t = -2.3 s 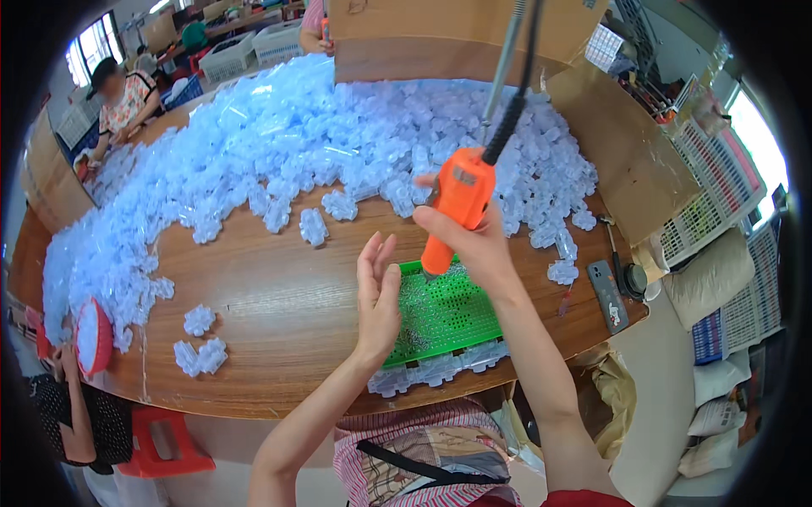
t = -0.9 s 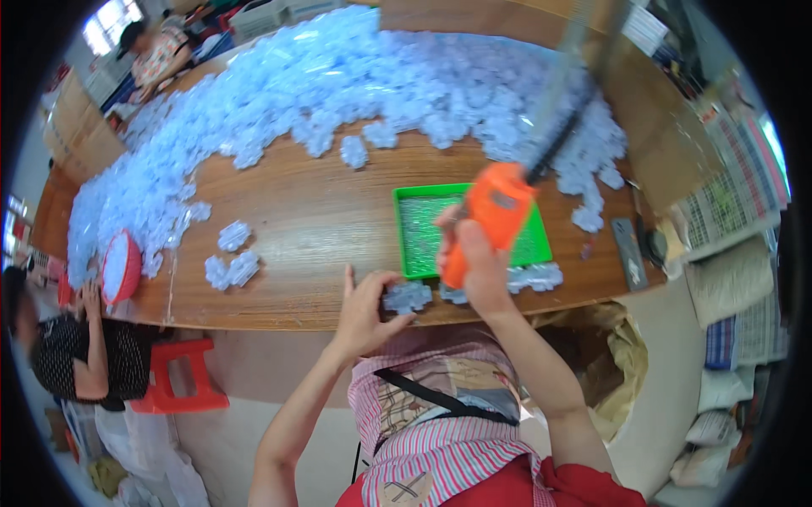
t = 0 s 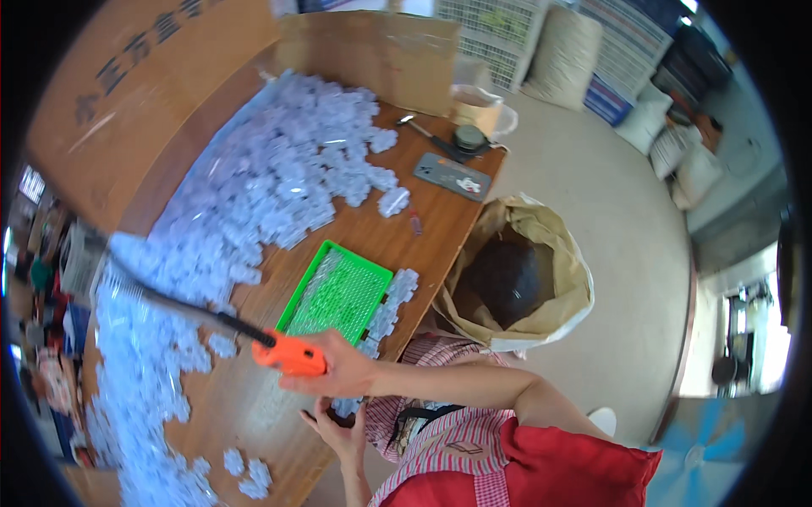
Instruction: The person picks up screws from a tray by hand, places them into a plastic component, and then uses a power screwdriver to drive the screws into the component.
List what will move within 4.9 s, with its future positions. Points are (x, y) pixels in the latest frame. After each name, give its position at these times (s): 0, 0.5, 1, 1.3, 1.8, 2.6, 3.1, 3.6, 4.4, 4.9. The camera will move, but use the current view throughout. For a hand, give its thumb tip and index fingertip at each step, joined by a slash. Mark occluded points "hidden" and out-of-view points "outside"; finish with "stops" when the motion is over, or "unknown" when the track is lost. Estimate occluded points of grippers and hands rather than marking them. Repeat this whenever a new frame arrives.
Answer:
orange power screwdriver: (292, 356) (288, 384) (320, 351) (340, 332) (344, 367) (351, 382) (345, 376) (348, 395) (335, 392) (338, 412)
translucent blue plastic component: (344, 406) (344, 407) (344, 408) (351, 390) (359, 397) stops
left hand: (361, 408)/(321, 395) (358, 408)/(320, 394) (359, 406)/(318, 397) (369, 398)/(324, 384) (374, 402)/(335, 393) (374, 402)/(339, 393) (374, 401)/(342, 394) (374, 399)/(341, 393) stops
right hand: (282, 387)/(279, 364) (289, 407)/(296, 388) (319, 385)/(300, 365) (325, 360)/(317, 356) (347, 388)/(323, 375) (356, 406)/(340, 389) (359, 398)/(329, 389) (361, 414)/(331, 404) (356, 411)/(321, 404) (351, 436)/(327, 420)

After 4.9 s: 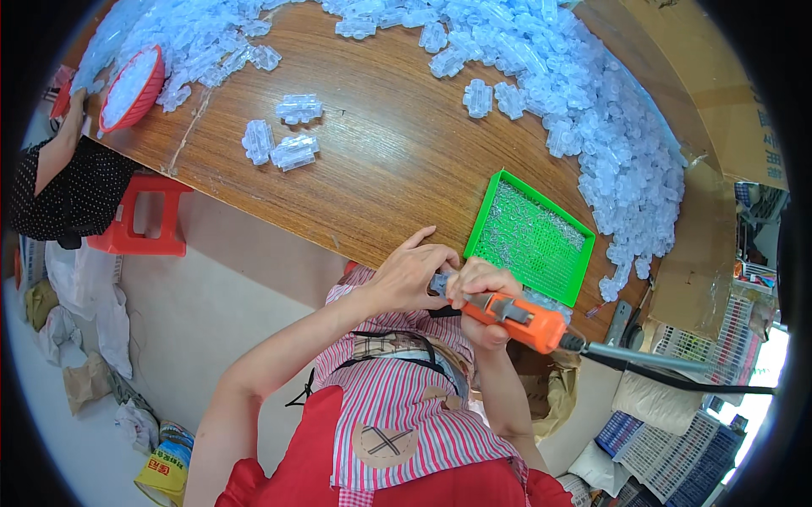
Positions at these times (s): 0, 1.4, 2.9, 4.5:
orange power screwdriver: (515, 318) (615, 295) (532, 322) (555, 322)
translucent blue plastic component: (440, 284) (416, 205) stops
translucent blue plastic component: hidden (523, 296) (449, 290) (446, 293)
left hand: (446, 299)/(455, 260) (434, 243)/(454, 219) (436, 302)/(442, 265) (441, 306)/(453, 276)
right hand: (499, 347)/(468, 283) (600, 278)/(593, 261) (518, 340)/(487, 293) (559, 354)/(507, 288)

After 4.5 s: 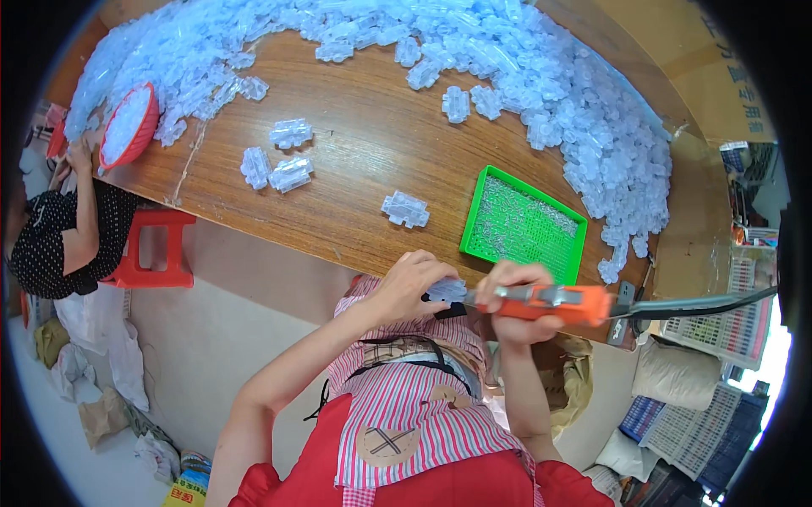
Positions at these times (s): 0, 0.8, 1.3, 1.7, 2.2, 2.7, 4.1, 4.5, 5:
orange power screwdriver: (551, 303) (575, 311) (540, 273) (526, 274) (516, 273) (627, 293) (550, 305) (535, 309) (527, 314)
translucent blue plastic component: (445, 290) (445, 273) (446, 278) (444, 279) (442, 278) (403, 177) stops
translucent blue plastic component: (539, 291) (539, 291) (539, 291) (539, 291) (539, 291) (539, 291) (444, 287) stops
left hand: (444, 306)/(452, 276) (437, 286)/(433, 244) (440, 293)/(433, 257) (439, 295)/(435, 262) (439, 293)/(435, 259) (419, 218)/(420, 196) (435, 304)/(442, 263) (439, 305)/(440, 269) (441, 307)/(440, 274)
right hand: (559, 332)/(501, 277) (581, 337)/(532, 276) (540, 295)/(487, 245) (517, 295)/(477, 255) (503, 302)/(466, 248) (633, 308)/(597, 262) (553, 326)/(505, 274) (527, 332)/(488, 279) (511, 348)/(481, 284)

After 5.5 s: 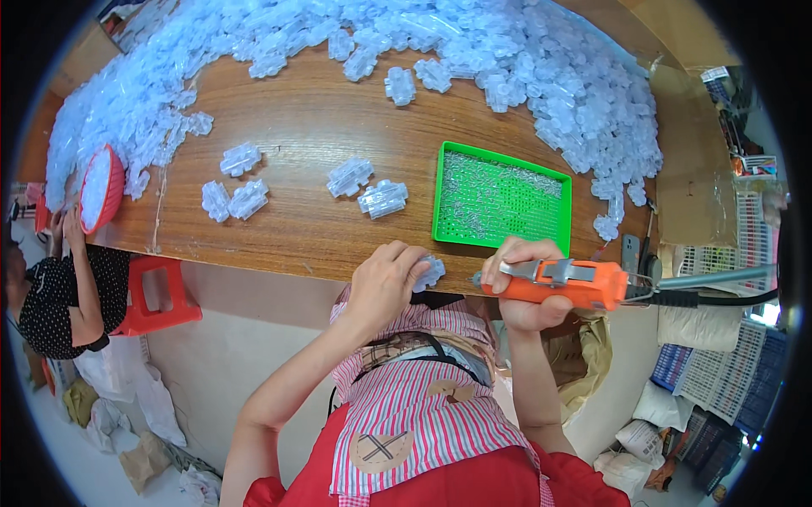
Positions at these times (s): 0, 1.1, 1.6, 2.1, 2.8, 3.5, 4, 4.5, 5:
orange power screwdriver: (558, 283) (514, 295) (536, 278) (520, 295) (498, 296) (639, 256) (650, 284) (584, 277) (522, 275)
translucent blue plastic component: (428, 271) (426, 289) (426, 284) (416, 283) (416, 279) (392, 200) (381, 212) stops
translucent blue plastic component: (554, 268) (554, 268) (554, 268) (554, 268) (554, 268) (554, 268) (560, 273) (427, 280) (425, 279)
left hand: (427, 272)/(419, 254) (424, 294)/(417, 300) (424, 290)/(419, 300) (413, 289)/(408, 297) (414, 284)/(412, 291) (408, 212)/(401, 204) (539, 283)/(550, 264) (420, 298)/(421, 262) (424, 297)/(417, 255)
right hand: (572, 316)/(510, 253) (506, 326)/(460, 275) (541, 312)/(475, 252) (520, 330)/(460, 274) (482, 330)/(440, 270) (646, 266)/(607, 229) (662, 299)/(625, 250) (599, 300)/(539, 248) (526, 305)/(470, 253)

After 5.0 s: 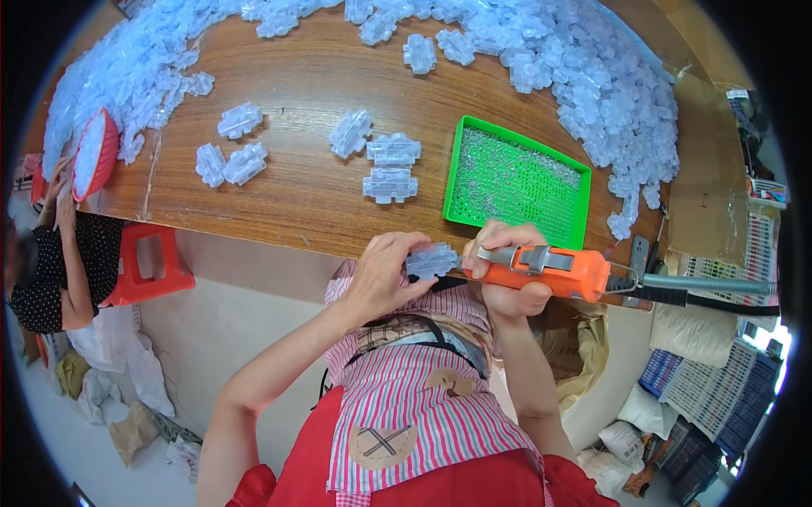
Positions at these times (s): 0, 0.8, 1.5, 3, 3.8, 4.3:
orange power screwdriver: (542, 269) (543, 280) (563, 298) (594, 276) (543, 290) (534, 293)
left hand: (427, 279)/(424, 235) (429, 282)/(426, 244) (431, 280)/(423, 238) (420, 244)/(403, 241) (426, 257)/(416, 267) (427, 259)/(420, 268)
right hand: (545, 303)/(486, 238) (544, 320)/(487, 248) (567, 345)/(499, 263) (603, 308)/(549, 237) (547, 323)/(485, 255) (521, 337)/(477, 262)

